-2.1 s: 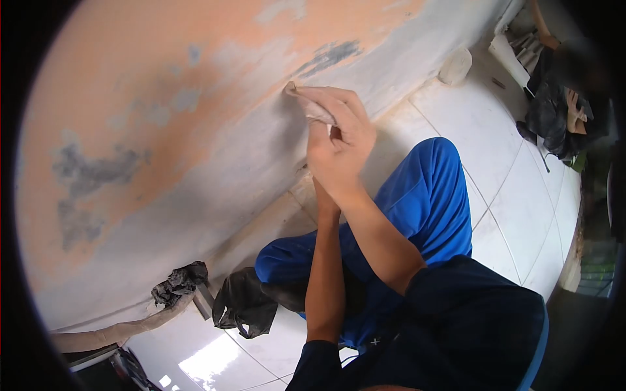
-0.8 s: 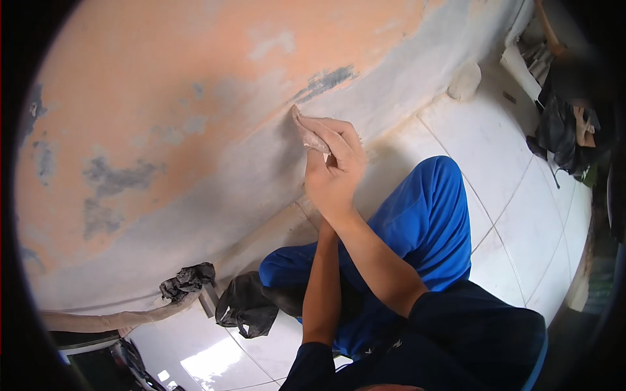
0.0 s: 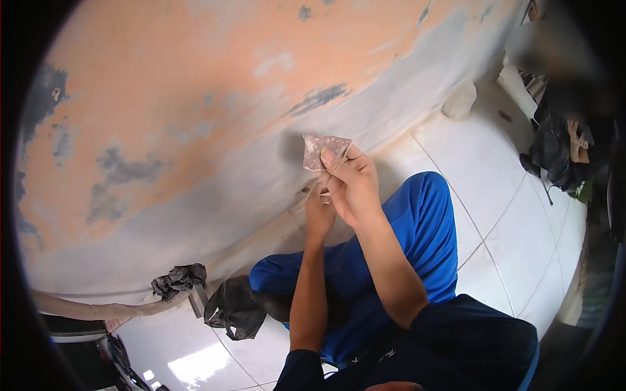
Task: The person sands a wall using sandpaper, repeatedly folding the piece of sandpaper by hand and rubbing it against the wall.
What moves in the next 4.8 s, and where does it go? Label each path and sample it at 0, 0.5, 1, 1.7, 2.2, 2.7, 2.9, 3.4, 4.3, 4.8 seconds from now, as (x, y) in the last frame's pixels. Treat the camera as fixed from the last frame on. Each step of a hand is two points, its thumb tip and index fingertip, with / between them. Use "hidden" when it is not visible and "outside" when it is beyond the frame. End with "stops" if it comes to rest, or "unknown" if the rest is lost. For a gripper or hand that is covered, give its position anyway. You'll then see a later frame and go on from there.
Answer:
small piece of sandpaper: (324, 152) (320, 181) (331, 190) (332, 192) (322, 192) (331, 191) (329, 193) (326, 190) (325, 196) (326, 202)
left hand: (338, 192)/(334, 180) (314, 186)/(321, 178) (325, 199)/(321, 193) (328, 198)/(321, 189) (326, 197)/(318, 186) (336, 192)/(325, 185) (329, 190)/(324, 183) (321, 187)/(317, 180) (320, 191)/(319, 187) (320, 197)/(320, 193)
right hand: (331, 148)/(322, 138) (322, 186)/(326, 177) (327, 200)/(330, 171) (333, 200)/(337, 178) (330, 197)/(328, 184) (338, 192)/(339, 183) (335, 196)/(334, 186) (337, 189)/(337, 177) (336, 197)/(329, 185) (336, 200)/(330, 188)

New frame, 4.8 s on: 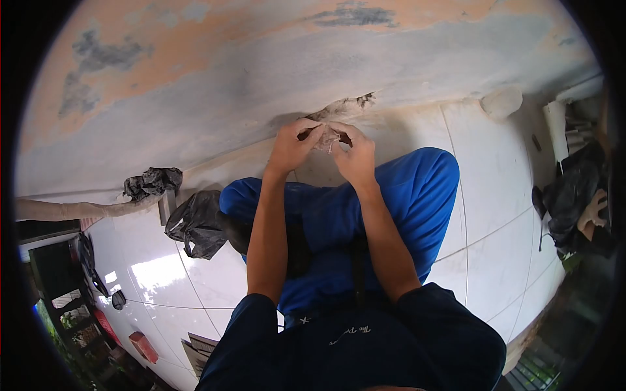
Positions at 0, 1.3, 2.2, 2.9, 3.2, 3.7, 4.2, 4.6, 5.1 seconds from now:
small piece of sandpaper: (327, 138) (328, 143) (327, 149) (322, 161) (324, 166) (326, 171) (327, 159) (324, 151) (319, 146)
left hand: (323, 130)/(323, 126) (332, 139)/(329, 128) (328, 144)/(330, 142) (324, 160)/(326, 160) (324, 166)/(326, 166) (325, 171)/(332, 166) (327, 159)/(333, 152) (326, 150)/(328, 147) (319, 144)/(326, 137)
right hand: (338, 139)/(336, 123) (347, 145)/(337, 129) (339, 142)/(336, 129) (336, 154)/(324, 139) (337, 157)/(324, 144) (338, 161)/(325, 148) (344, 137)/(331, 132) (332, 140)/(331, 135) (337, 146)/(334, 131)

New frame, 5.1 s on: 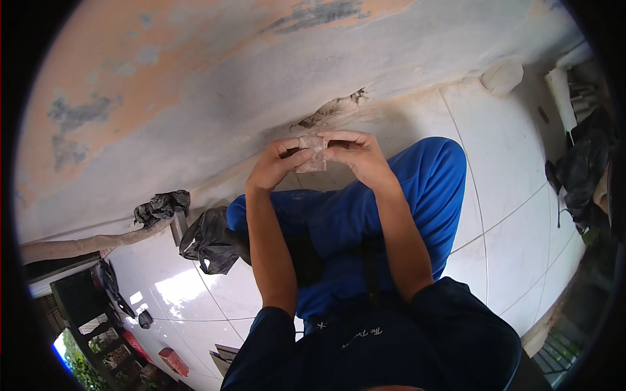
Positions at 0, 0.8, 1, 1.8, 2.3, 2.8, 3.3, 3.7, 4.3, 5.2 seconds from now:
small piece of sandpaper: (312, 154) (324, 156) (330, 162) (327, 154) (329, 156) (323, 160) (333, 165) (334, 161) (321, 142) (318, 147)
left hand: (312, 152)/(319, 143) (325, 159)/(328, 154) (330, 164)/(333, 157) (329, 149)/(330, 147) (327, 150)/(325, 146) (318, 146)/(315, 141) (325, 153)/(323, 147) (328, 154)/(328, 150) (313, 131)/(307, 127) (312, 138)/(308, 129)
right hand: (330, 151)/(325, 136) (336, 136)/(329, 139) (336, 134)/(333, 144) (337, 127)/(341, 139) (331, 132)/(336, 147) (327, 140)/(323, 142) (334, 142)/(329, 145) (334, 140)/(331, 145) (326, 138)/(323, 136) (319, 149)/(318, 145)

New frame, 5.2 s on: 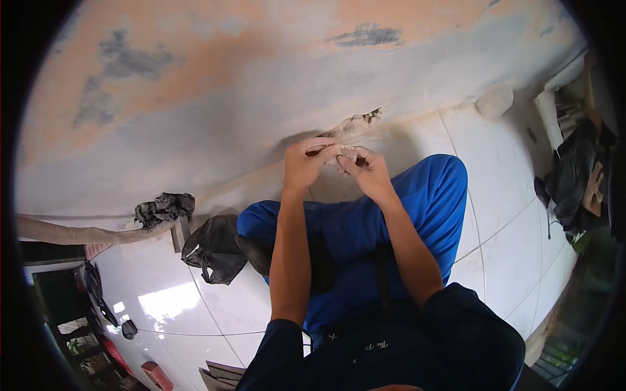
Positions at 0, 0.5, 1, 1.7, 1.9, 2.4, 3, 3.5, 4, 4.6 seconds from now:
small piece of sandpaper: (341, 156) (342, 157) (339, 159) (345, 155) (345, 154) (343, 157) (344, 161) (338, 157) (344, 145) (313, 119)
left hand: (336, 148)/(332, 140) (335, 149)/(333, 143) (335, 145)/(334, 139) (341, 149)/(343, 146) (341, 148)/(342, 146) (344, 149)/(347, 146) (346, 155)/(348, 157) (337, 148)/(340, 149) (341, 142)/(338, 136) (320, 124)/(312, 114)
right hand: (343, 158)/(341, 155) (353, 152)/(350, 142) (347, 160)/(348, 152) (350, 157)/(352, 152) (350, 154)/(351, 147) (360, 152)/(355, 142) (360, 154)/(360, 147) (358, 155)/(353, 145) (364, 148)/(363, 137) (345, 156)/(346, 148)

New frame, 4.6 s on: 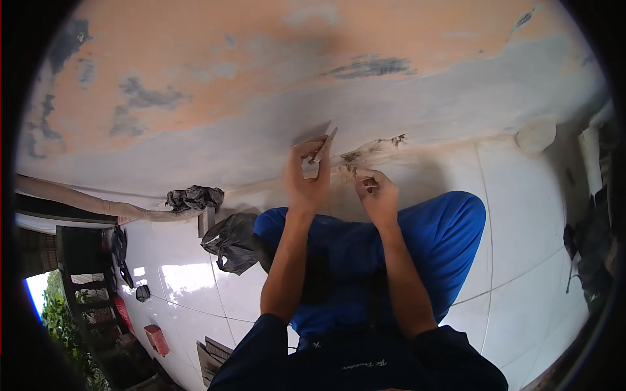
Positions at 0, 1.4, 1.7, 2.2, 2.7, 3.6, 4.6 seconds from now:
small piece of sandpaper: (322, 146) (294, 124) (339, 152) (355, 182) (344, 183) (342, 136) (331, 109)
left hand: (328, 151)/(320, 141) (303, 119)/(298, 112) (339, 150)/(337, 147) (355, 176)/(353, 179) (340, 183)/(341, 180) (310, 155)/(328, 158) (343, 163)/(349, 157)
right hand: (359, 180)/(362, 172) (361, 180)/(363, 172) (368, 175)/(360, 171) (369, 179)/(368, 175) (352, 188)/(357, 188) (347, 134)/(359, 128) (321, 109)/(320, 102)

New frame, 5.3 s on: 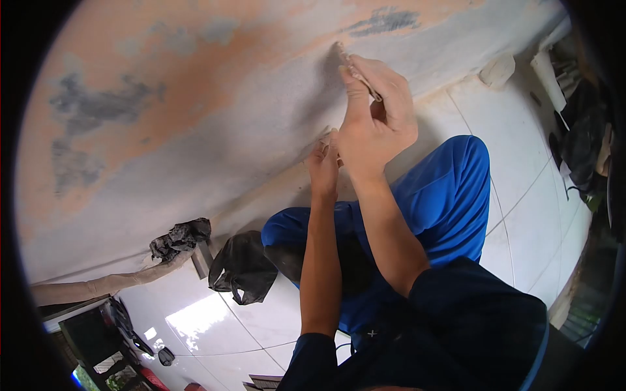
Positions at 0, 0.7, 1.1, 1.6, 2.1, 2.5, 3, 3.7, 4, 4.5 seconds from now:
small piece of sandpaper: (356, 71) (366, 71) (328, 68) (304, 83) (299, 73) (304, 73) (274, 88) (350, 67) (350, 61) (322, 72)
right hand: (347, 71)/(353, 60) (347, 69)/(347, 57) (318, 74)/(323, 62) (320, 82)/(323, 71) (318, 81)/(315, 66) (321, 77)/(319, 68) (287, 96)/(277, 85) (346, 66)/(347, 55) (351, 60)/(350, 50) (329, 78)/(326, 68)

